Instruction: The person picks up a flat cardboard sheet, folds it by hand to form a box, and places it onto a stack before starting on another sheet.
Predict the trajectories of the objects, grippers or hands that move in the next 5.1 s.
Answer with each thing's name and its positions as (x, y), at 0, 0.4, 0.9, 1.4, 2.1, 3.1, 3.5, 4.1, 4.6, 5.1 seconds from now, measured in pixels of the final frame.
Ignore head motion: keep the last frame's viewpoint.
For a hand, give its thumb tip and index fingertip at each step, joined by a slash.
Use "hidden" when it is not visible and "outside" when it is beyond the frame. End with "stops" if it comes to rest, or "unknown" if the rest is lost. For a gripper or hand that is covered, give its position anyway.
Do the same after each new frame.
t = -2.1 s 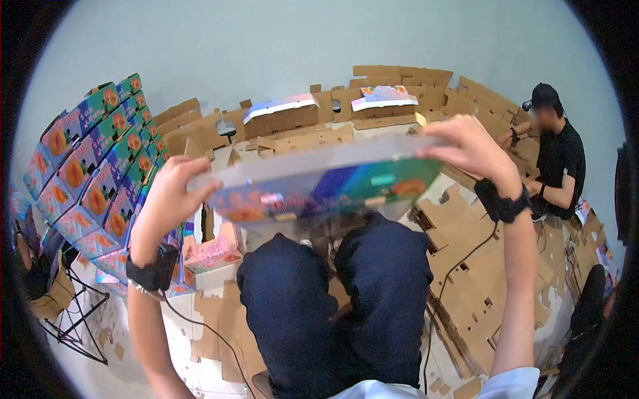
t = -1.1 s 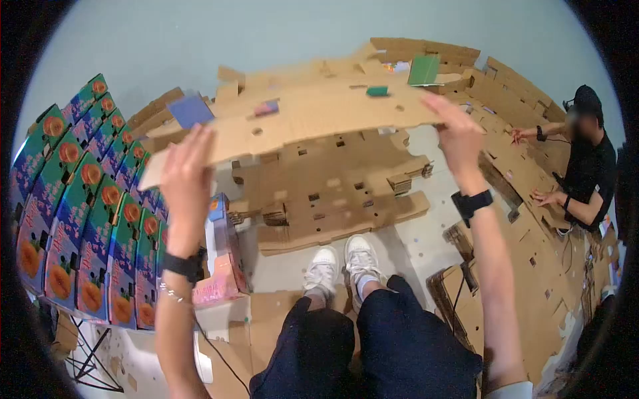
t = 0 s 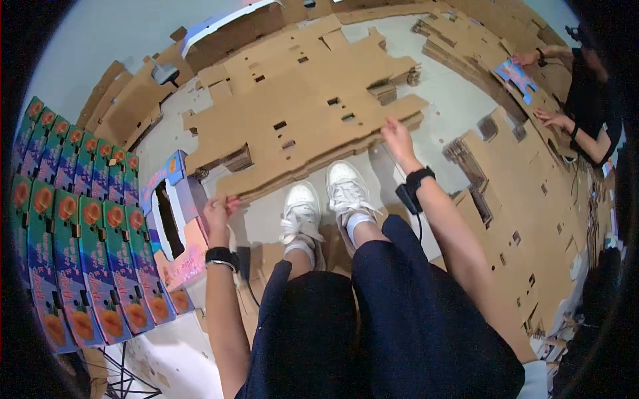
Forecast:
flattened printed cardboard box: (300, 115) (300, 115) (286, 111) stops
printed peach box with pink flap: (178, 219) (178, 219) (178, 223) (172, 220) (150, 222) (305, 317) (282, 319) (278, 339) (284, 345) (286, 345)
left hand: (223, 193)/(222, 195) (234, 206)/(220, 207) (198, 227)/(178, 232) (162, 226)/(165, 243) (135, 238)/(149, 258) (263, 301)/(252, 294) (277, 334)/(255, 324) (280, 361)/(254, 341) (276, 364)/(253, 340) (278, 372)/(251, 348)
right hand: (385, 129)/(387, 119) (384, 154)/(386, 131) (345, 123)/(336, 125) (320, 154)/(312, 153) (278, 188)/(272, 188) (303, 393)/(291, 351) (393, 302)/(361, 280) (405, 292)/(381, 298) (416, 304)/(405, 300) (420, 303)/(416, 295)

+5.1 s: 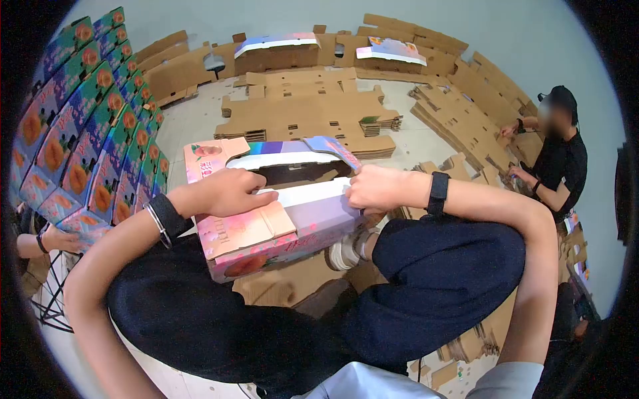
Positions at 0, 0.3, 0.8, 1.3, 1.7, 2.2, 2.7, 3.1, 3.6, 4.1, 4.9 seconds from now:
printed peach box with pink flap: (278, 202) (281, 204) (292, 206) (291, 201) (288, 201) (297, 205) (296, 208) (298, 205) (285, 161) (290, 158) (322, 208)
left hand: (275, 197)/(253, 198) (274, 197)/(253, 199) (275, 179)/(254, 193) (291, 184)/(274, 197) (289, 185)/(269, 199) (279, 167)/(260, 186) (269, 165)/(258, 184) (273, 167)/(262, 183) (254, 139)/(255, 162) (291, 142)/(296, 169) (294, 205)/(300, 204)
right hand: (369, 210)/(367, 200) (370, 216)/(373, 202) (321, 206)/(313, 191) (305, 194)/(324, 207) (296, 203)/(314, 219) (292, 190)/(292, 196) (291, 184)/(291, 188) (295, 178)/(303, 173) (279, 214)/(278, 186) (322, 222)/(305, 177) (329, 256)/(323, 216)

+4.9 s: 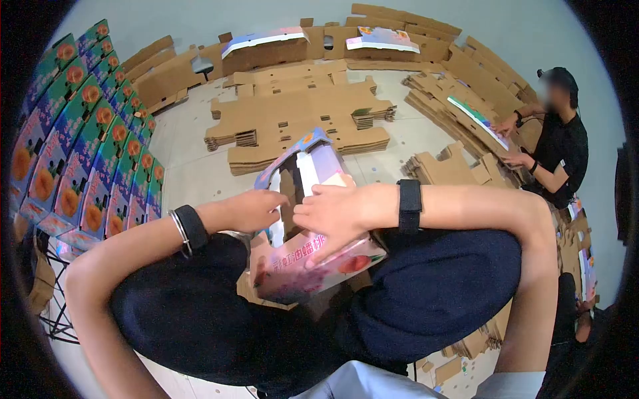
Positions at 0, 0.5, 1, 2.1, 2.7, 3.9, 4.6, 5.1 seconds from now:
printed peach box with pink flap: (308, 214) (313, 212) (273, 197) (264, 196) (260, 193) (272, 150) (285, 186) (297, 214)
left hand: (279, 213)/(287, 209) (266, 198)/(287, 193) (261, 199)/(245, 200) (267, 185)/(257, 189) (264, 174)/(246, 186) (256, 149)/(241, 169) (266, 157)/(260, 181) (287, 180)/(276, 197)
right hand: (315, 265)/(309, 222) (303, 221)/(334, 208) (311, 209)/(331, 192) (297, 242)/(293, 222) (304, 181)/(322, 173) (323, 196)/(275, 145) (291, 167)/(297, 161) (270, 203)/(295, 217)

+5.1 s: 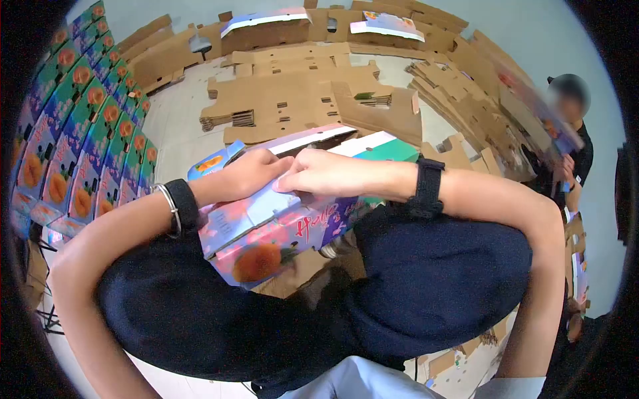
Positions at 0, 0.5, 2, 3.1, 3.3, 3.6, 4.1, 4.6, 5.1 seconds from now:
printed peach box with pink flap: (300, 199) (295, 196) (288, 108) (314, 145) (315, 120) (294, 38) (295, 39) (298, 95) (297, 91)
left hand: (289, 162)/(276, 180) (272, 148)/(273, 172) (197, 132)/(202, 130) (182, 187)/(175, 175) (187, 164)/(179, 157) (181, 7)/(186, 1) (235, 91)/(241, 70) (232, 135)/(229, 131) (228, 135)/(223, 133)
right hand: (271, 187)/(298, 203) (257, 173)/(281, 205) (362, 150)/(359, 145) (456, 167)/(458, 152) (450, 134)/(456, 119) outside (381, 72)/(371, 59) (362, 138)/(367, 124) (345, 90)/(342, 82)

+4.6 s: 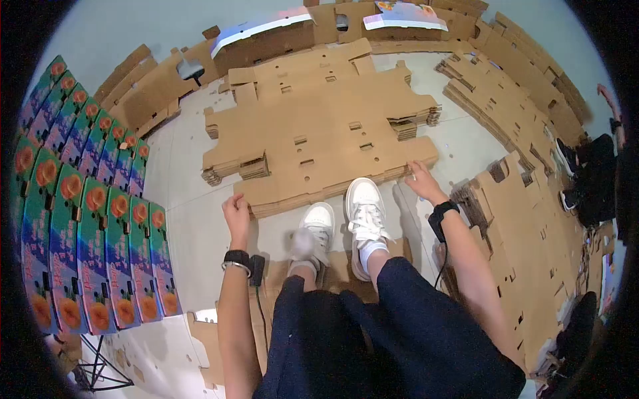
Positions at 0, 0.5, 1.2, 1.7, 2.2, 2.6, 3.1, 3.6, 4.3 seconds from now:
left hand: (244, 201)/(239, 194) (239, 202)/(232, 198) (266, 219)/(259, 188) (247, 251)/(247, 225) (79, 271)/(61, 248) unknown
right hand: (406, 181)/(409, 161) (389, 138)/(381, 124) (331, 241)/(332, 240) (327, 239)/(325, 236) (249, 396)/(264, 375) outside/(259, 394) outside/(262, 395) outside/(258, 394) (243, 397)/(261, 387)

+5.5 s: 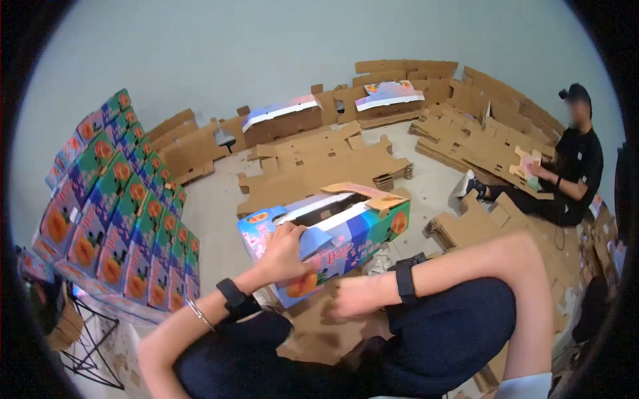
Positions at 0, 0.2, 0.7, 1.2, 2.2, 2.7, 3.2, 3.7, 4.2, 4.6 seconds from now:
printed peach box with yellow flap: (324, 237) (325, 243) (327, 248) (328, 253) (341, 268) (341, 269) (344, 269) (357, 281) (348, 257) (307, 221)
left hand: (313, 264)/(302, 229) (308, 290)/(293, 251) (289, 305)/(284, 270) (295, 311)/(295, 266) (322, 324)/(305, 286) (328, 318)/(305, 282) (324, 312)/(322, 282) (321, 309)/(339, 291) (302, 276)/(317, 271) (298, 283)/(296, 266)
right hand: (349, 310)/(340, 309) (344, 307)/(339, 300) (368, 279)/(343, 265) (378, 259)/(366, 253) (331, 298)/(329, 284) (325, 284)/(332, 283) (339, 297)/(332, 292) (348, 319)/(364, 300) (347, 317)/(361, 293) (361, 261)/(345, 246)

